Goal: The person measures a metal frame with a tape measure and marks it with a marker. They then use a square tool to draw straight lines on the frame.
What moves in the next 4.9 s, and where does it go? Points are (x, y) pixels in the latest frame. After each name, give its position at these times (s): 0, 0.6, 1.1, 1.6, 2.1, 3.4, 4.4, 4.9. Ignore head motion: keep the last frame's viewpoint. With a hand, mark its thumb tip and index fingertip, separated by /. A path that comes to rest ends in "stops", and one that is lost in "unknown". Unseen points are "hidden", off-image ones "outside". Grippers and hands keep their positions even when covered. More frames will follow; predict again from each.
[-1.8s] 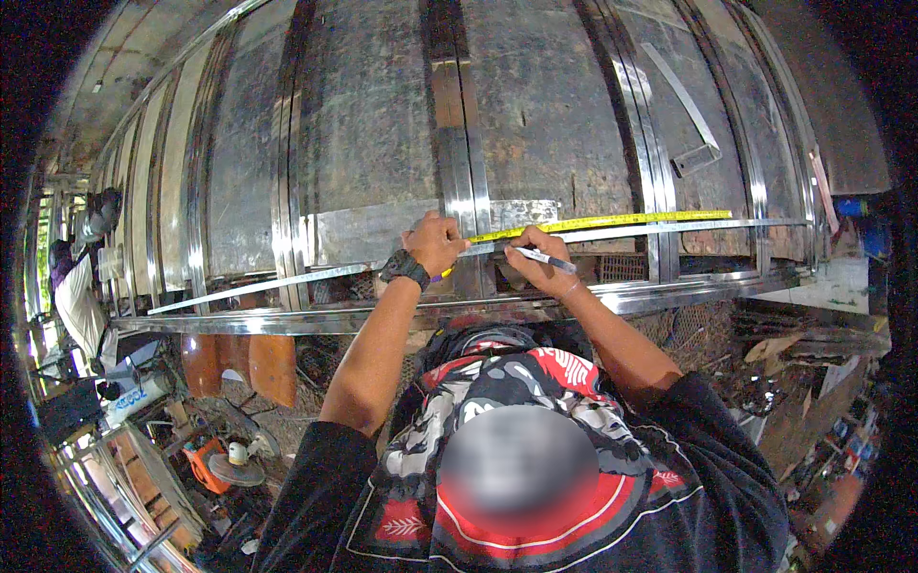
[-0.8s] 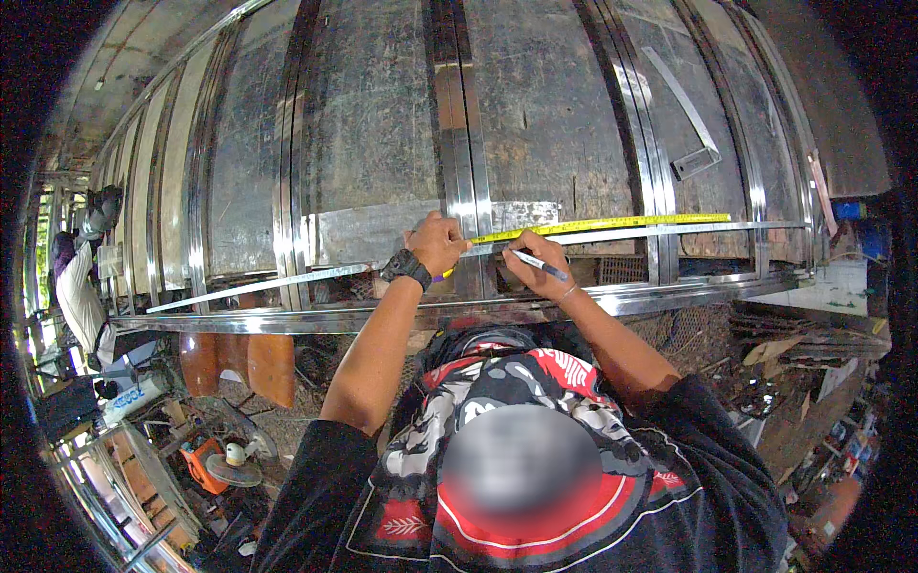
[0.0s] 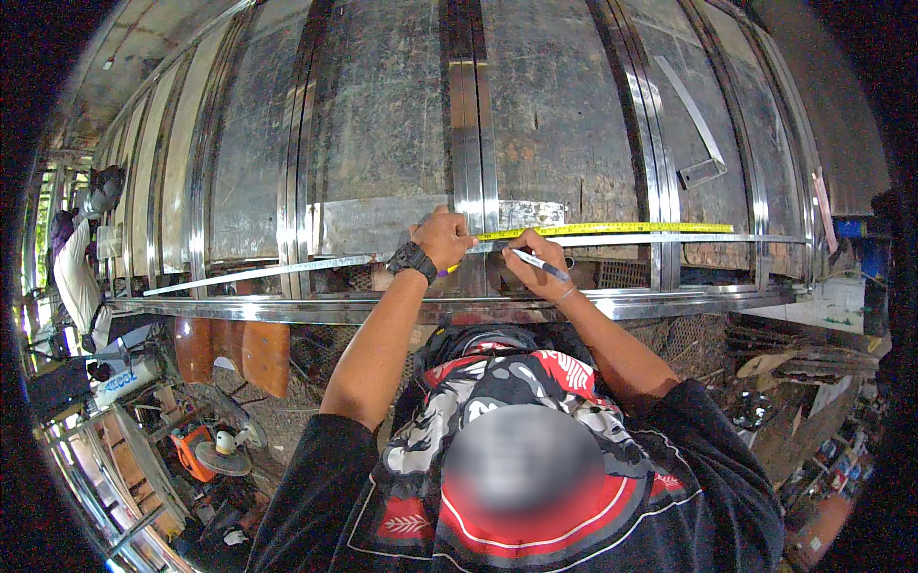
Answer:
purple and yellow tape measure: (452, 264) (452, 263) (419, 234) (393, 196) (391, 186) stops
white marker pen: (539, 264) (540, 261) (734, 220) hidden hidden (485, 351) (481, 347) (525, 355)
steel try square: (699, 122) (699, 122) (699, 122) (699, 124) (735, 158) (497, 206) (472, 207) (468, 204)
left hand: (474, 245)/(459, 242) (475, 243)/(458, 242) (424, 189)/(404, 186) (385, 155)/(353, 153) (440, 228)/(421, 209) (485, 257)/(473, 259) (484, 269)/(482, 275) (476, 268)/(470, 272)
right hand: (507, 255)/(516, 251) (507, 253)/(516, 248) (738, 191)/(745, 188) (707, 170)/(728, 174) (733, 174)/(748, 189) (470, 301)/(483, 313) (478, 300)/(490, 315) (525, 318)/(523, 308)

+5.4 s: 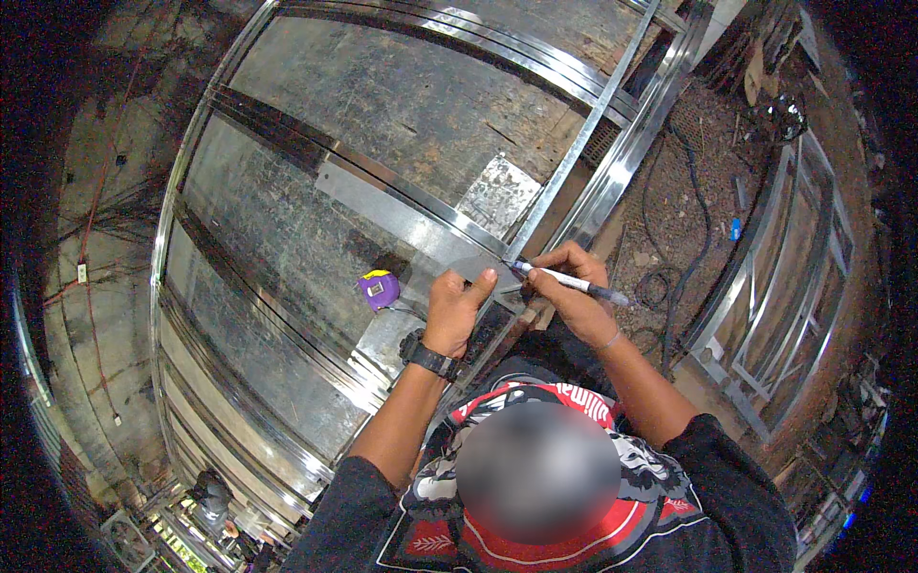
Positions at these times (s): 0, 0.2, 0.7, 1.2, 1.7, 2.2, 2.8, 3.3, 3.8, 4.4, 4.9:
white marker pen: (572, 282) (567, 290) (595, 282) (554, 280) (542, 290) (542, 291) (545, 310) (540, 308) (540, 310) (544, 308) (554, 286)
left hand: (492, 270)/(499, 275) (494, 271)/(498, 276) (490, 281)/(493, 277) (478, 277)/(476, 270) (480, 279)/(479, 272) (481, 275)/(477, 273) (481, 269)/(482, 275) (484, 267)/(484, 272) (483, 266)/(474, 285) (481, 266)/(481, 269) (482, 267)/(472, 285)
right hand: (533, 274)/(540, 268) (531, 280)/(537, 277) (548, 258)/(548, 244) (513, 267)/(525, 265) (512, 276)/(518, 270) (511, 277)/(518, 272) (516, 291)/(526, 269) (511, 277)/(529, 268) (509, 275)/(526, 271) (511, 278)/(525, 271) (514, 275)/(519, 266)

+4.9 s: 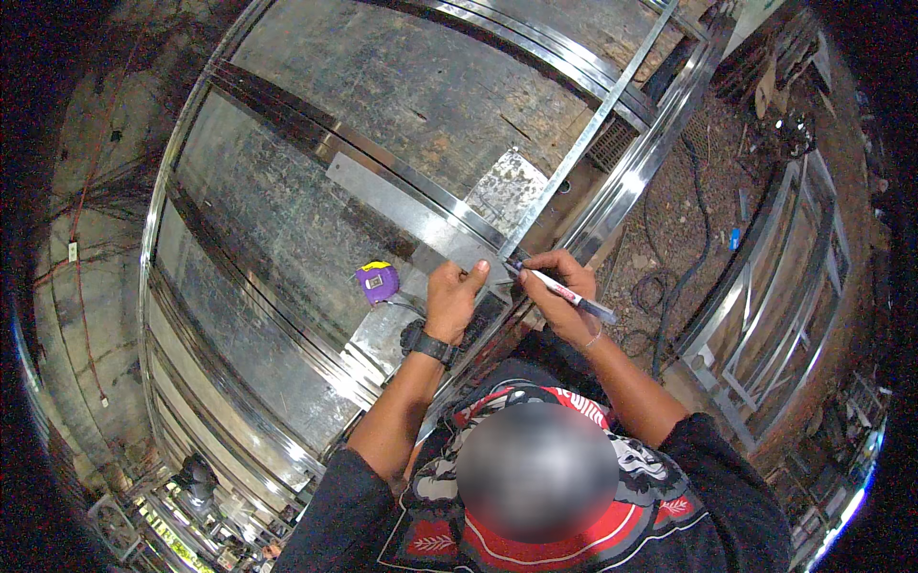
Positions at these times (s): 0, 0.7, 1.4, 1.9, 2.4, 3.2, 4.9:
steel try square: (435, 229) (436, 232) (450, 224) (443, 223) (443, 224) (443, 225) (453, 224)
left hand: (487, 265)/(475, 282) (487, 267)/(471, 291) (502, 265)/(503, 266) (497, 262)/(501, 266) (498, 265)/(500, 270) (497, 267)/(500, 269) (511, 262)/(511, 268)
right hand: (523, 276)/(528, 267) (529, 281)/(536, 272) (528, 278)/(543, 268) (527, 278)/(541, 265) (527, 279)/(542, 267) (533, 267)/(538, 264) (539, 277)/(552, 269)

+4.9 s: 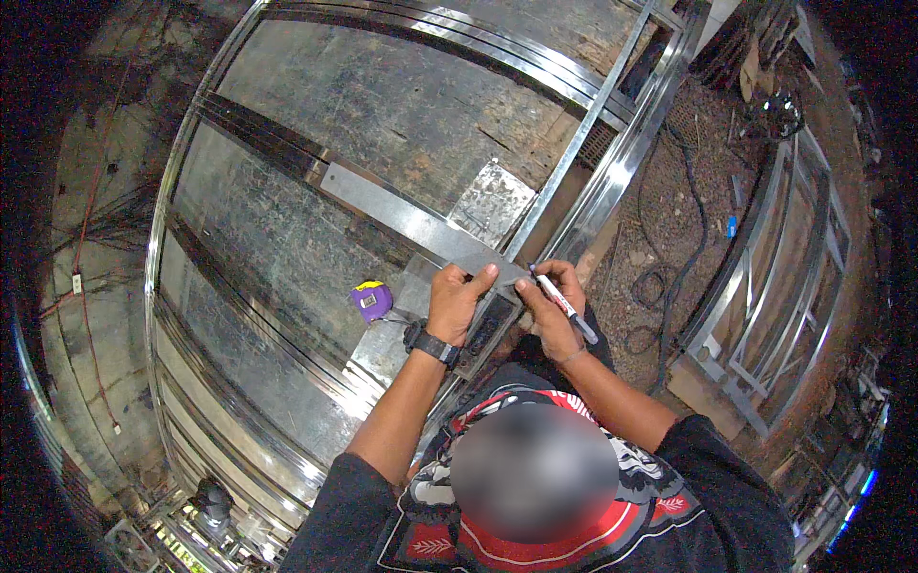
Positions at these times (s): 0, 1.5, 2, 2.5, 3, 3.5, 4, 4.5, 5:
white marker pen: (564, 304) (582, 294) (597, 249) (601, 242) (597, 243) (598, 247) (624, 231) (601, 223) (594, 246)
steel try square: (438, 236) (459, 225) (473, 187) stops
left hand: (496, 269)/(498, 274) (489, 260)/(496, 260) (520, 222)/(516, 235) (532, 210)/(531, 219) stops
right hand: (525, 281)/(538, 272) (533, 273)/(549, 256) (550, 235)/(566, 220) (553, 230)/(567, 215) (551, 229)/(567, 214) (550, 230)/(567, 216) (585, 208)/(587, 203) (561, 211)/(566, 210) (559, 229)/(569, 214)

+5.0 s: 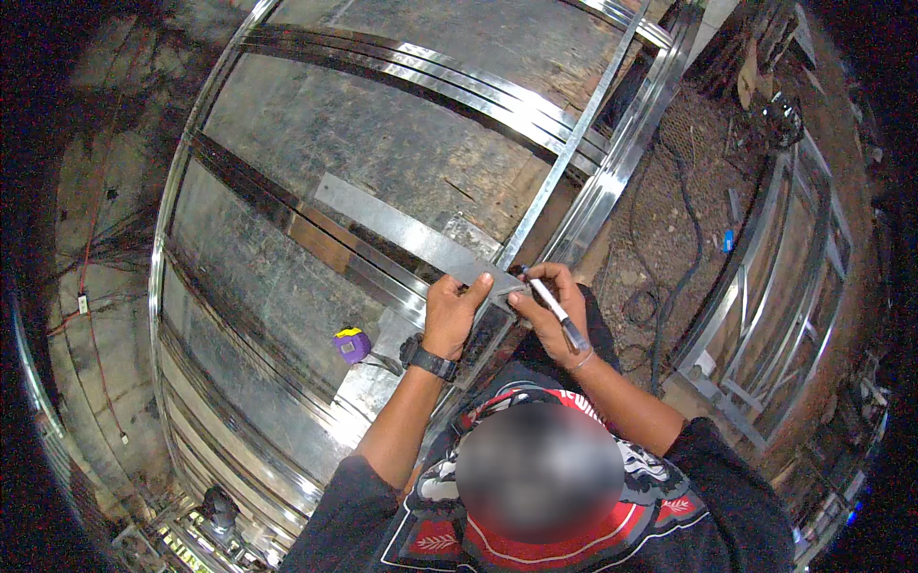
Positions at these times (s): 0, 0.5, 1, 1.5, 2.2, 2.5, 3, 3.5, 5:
white marker pen: (555, 308) (563, 299) (564, 301) (585, 291) (577, 284) (567, 283) (566, 301) (572, 293) (576, 268)
steel try square: (433, 246) (438, 236) (440, 236) (440, 238) (438, 239) (439, 238) (439, 241) (445, 223) (444, 227)
left hand: (489, 276)/(491, 280) (493, 272)/(494, 273) (499, 267)/(503, 273) (500, 269)/(500, 277) (497, 272)/(499, 276) (500, 268)/(500, 277) (498, 268)/(500, 273) (504, 257)/(506, 265) (503, 256)/(501, 274)
right hand: (519, 292)/(532, 275) (520, 281)/(537, 265) (522, 284)/(537, 268) (549, 269)/(550, 260) (537, 270)/(540, 268) (530, 271)/(534, 266) (524, 285)/(540, 267) (529, 271)/(547, 258) (536, 255)/(544, 254)

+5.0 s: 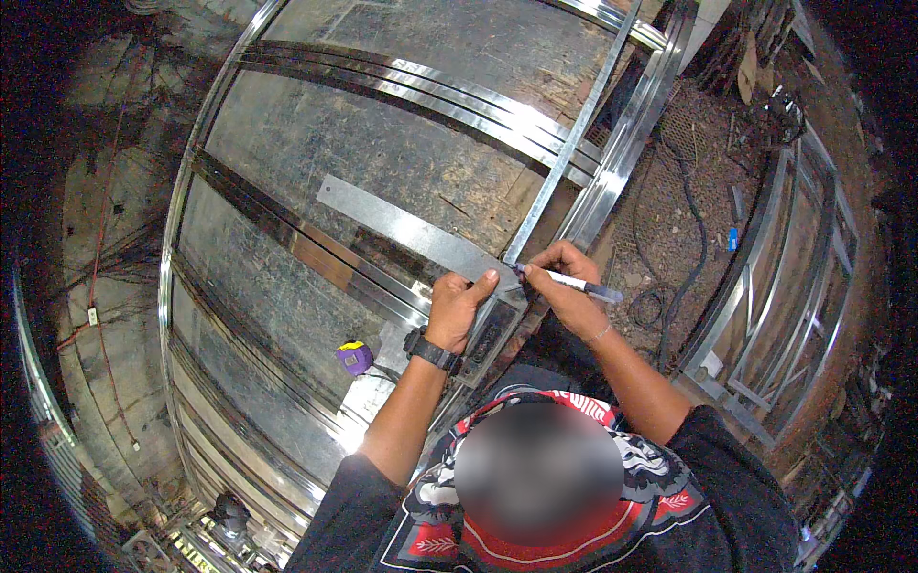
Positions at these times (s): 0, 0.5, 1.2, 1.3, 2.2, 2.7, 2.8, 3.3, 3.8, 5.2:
white marker pen: (568, 282) (564, 307) (573, 296) (573, 296) (580, 270) (577, 267) (574, 266) (566, 299) (613, 244) (603, 256)
steel try square: (438, 245) (437, 248) (443, 230) (442, 230) (444, 233) (441, 233) (441, 233) (440, 235) (494, 176) (471, 191)
left hand: (496, 272)/(495, 289) (495, 274)/(499, 280) (502, 261)/(507, 270) (502, 260)/(508, 270) (501, 257)/(505, 276) (501, 259)/(500, 283) (500, 260)/(499, 284) (499, 261)/(493, 285) (515, 241)/(518, 245) (524, 224)/(526, 227)
right hand: (528, 270)/(536, 268) (522, 286)/(538, 272) (530, 272)/(547, 260) (529, 273)/(548, 260) (538, 254)/(546, 252) (530, 256)/(538, 255) (529, 256)/(536, 256) (529, 283)/(541, 267) (565, 224)/(582, 211) (556, 238)/(574, 224)

